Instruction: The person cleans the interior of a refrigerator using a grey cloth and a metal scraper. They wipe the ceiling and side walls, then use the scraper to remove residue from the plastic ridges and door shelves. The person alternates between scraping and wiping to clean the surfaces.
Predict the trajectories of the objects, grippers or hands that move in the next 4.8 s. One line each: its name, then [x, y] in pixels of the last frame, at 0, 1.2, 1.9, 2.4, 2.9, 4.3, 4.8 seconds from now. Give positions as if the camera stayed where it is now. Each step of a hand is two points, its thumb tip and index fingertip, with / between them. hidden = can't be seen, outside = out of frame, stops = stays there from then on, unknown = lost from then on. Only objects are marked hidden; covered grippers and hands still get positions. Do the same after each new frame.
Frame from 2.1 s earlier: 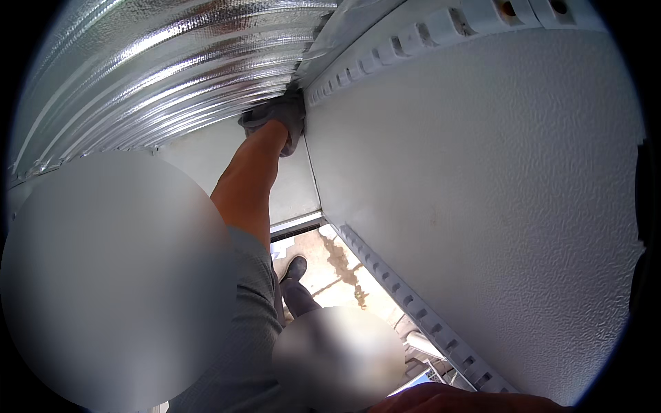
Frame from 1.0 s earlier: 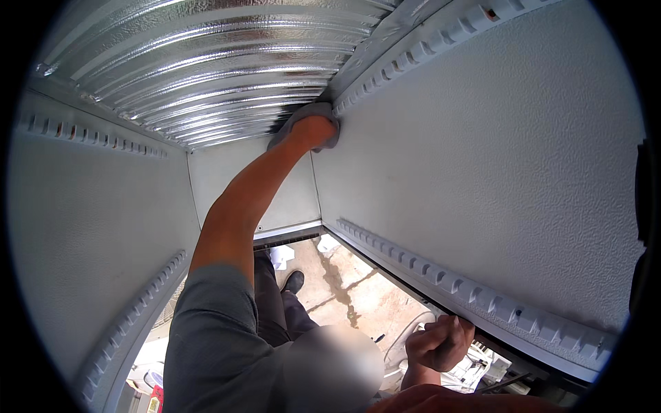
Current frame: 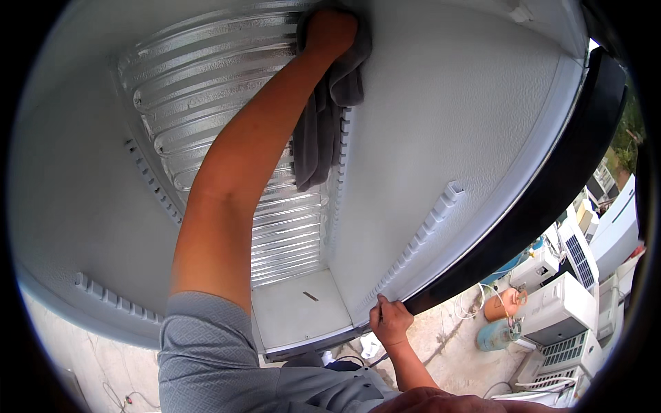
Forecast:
grey cloth: [326, 103] [309, 119] [290, 201] [266, 302] stops
small metal scraper blade: [311, 296] [311, 296] [311, 296] [311, 296] [310, 295] [313, 286] [328, 199]
left hand: [337, 31]/[334, 34] [340, 82]/[343, 64] [285, 206]/[287, 193] [282, 335]/[281, 333] [309, 380]/[309, 378] [305, 377]/[304, 375] [278, 276]/[278, 268]
right hand: [378, 303]/[378, 295] [377, 303]/[378, 295] [368, 329]/[367, 323] [331, 330]/[333, 329] [314, 303]/[319, 301] [312, 288]/[311, 293] [325, 203]/[321, 205]

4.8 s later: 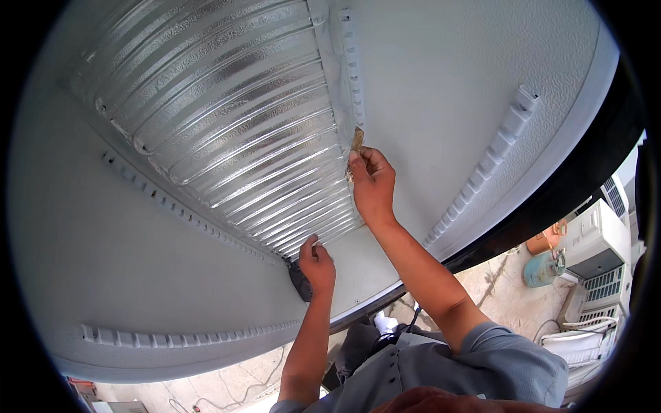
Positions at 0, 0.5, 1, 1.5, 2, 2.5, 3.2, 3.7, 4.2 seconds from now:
small metal scraper blade: [355, 148] [305, 21] outside outside outside outside outside outside outside
left hand: [316, 247]/[313, 238] outside outside outside outside outside outside outside outside
right hand: [352, 153]/[348, 156] [305, 19]/[302, 30] outside outside outside outside outside outside outside

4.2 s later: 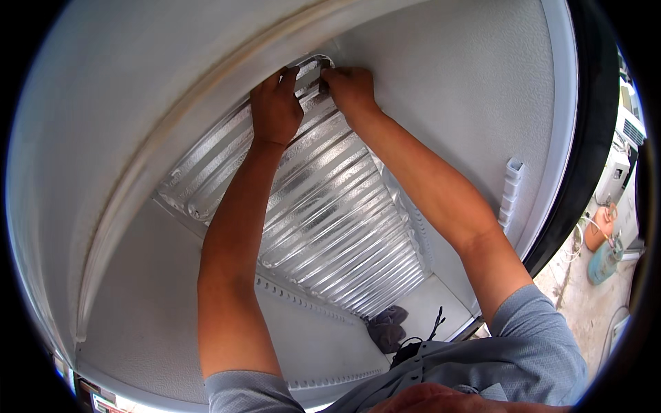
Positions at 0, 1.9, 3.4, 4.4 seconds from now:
small metal scraper blade: [324, 76] [390, 152] [334, 98] [348, 118]
left hand: [286, 91]/[298, 65] [314, 93]/[322, 68] [307, 78]/[324, 68] [320, 72]/[318, 65]
right hand: [323, 71]/[323, 82] [390, 149]/[386, 162] [333, 96]/[335, 104] [346, 117]/[346, 124]

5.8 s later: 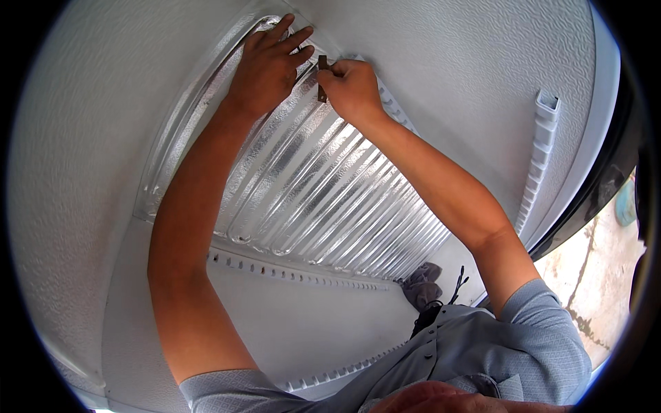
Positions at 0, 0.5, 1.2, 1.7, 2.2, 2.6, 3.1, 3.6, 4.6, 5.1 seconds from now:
small metal scraper blade: [322, 78] [312, 89] [380, 137] [418, 157] [442, 182] [443, 197] [352, 115] [326, 91] [343, 96] [337, 103]
left hand: [285, 64]/[309, 51] [285, 74]/[307, 57] [286, 93]/[304, 69] [296, 91]/[301, 62] [307, 97]/[310, 65] [305, 92]/[307, 66] [293, 77]/[309, 62] [306, 54]/[303, 49] [304, 80]/[330, 72] [309, 86]/[326, 76]
right hand: [319, 74]/[324, 85] [309, 84]/[316, 96] [377, 134]/[377, 143] [413, 155]/[415, 165] [439, 181]/[441, 190] [443, 201]/[446, 207] [351, 115]/[354, 126] [325, 90]/[326, 98] [342, 97]/[347, 103] [333, 101]/[338, 110]

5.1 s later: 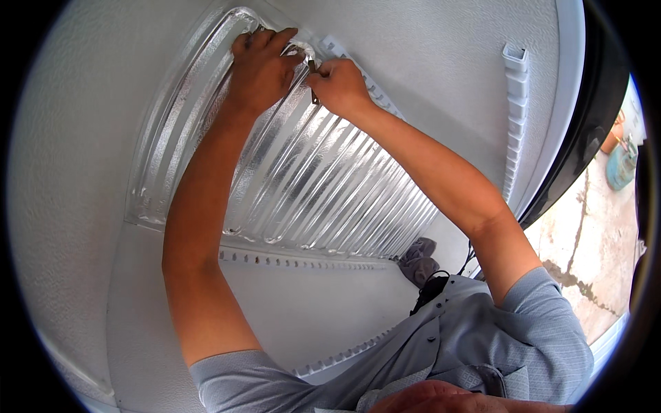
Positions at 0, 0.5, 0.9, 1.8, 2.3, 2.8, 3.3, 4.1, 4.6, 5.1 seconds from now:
small metal scraper blade: [314, 82] [357, 108] [357, 117] [324, 85] [323, 85] [327, 95] [344, 132] [353, 122] [355, 117] [357, 113]
left hand: [284, 67]/[301, 56] [286, 78]/[302, 63] [288, 78]/[303, 57] [305, 56]/[304, 50] [290, 76]/[308, 61] [286, 70]/[305, 60] [303, 65]/[300, 50] [302, 88]/[321, 67] [311, 96]/[324, 77] [312, 101]/[327, 81]
right hand: [310, 79]/[316, 88] [355, 107]/[356, 116] [356, 115]/[358, 123] [324, 84]/[329, 94] [321, 84]/[325, 92] [320, 86]/[324, 92] [342, 128]/[344, 138] [349, 114]/[351, 123] [336, 101]/[339, 106] [354, 112]/[356, 121]

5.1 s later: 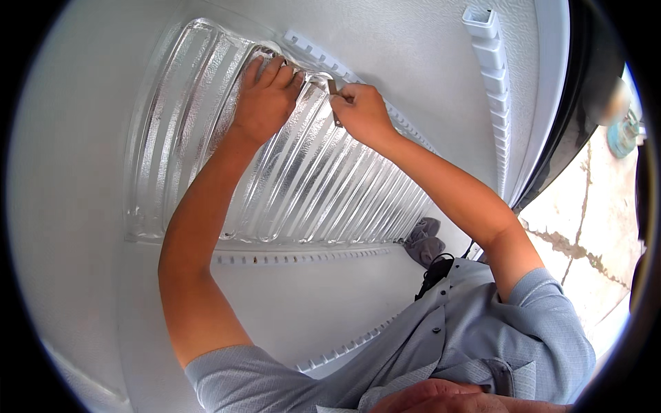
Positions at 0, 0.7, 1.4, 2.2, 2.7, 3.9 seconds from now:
small metal scraper blade: [336, 102] [381, 136] [378, 141] [319, 97] [329, 128] [343, 116]
left hand: [289, 96]/[301, 74] [287, 107]/[297, 78] [284, 97]/[294, 73] [287, 84]/[306, 73] [309, 75]/[308, 64] [309, 107]/[321, 90]
right hand: [332, 101]/[336, 111] [379, 134]/[380, 142] [377, 137]/[377, 144] [316, 95]/[321, 103] [328, 125]/[330, 134] [343, 121]/[346, 126]

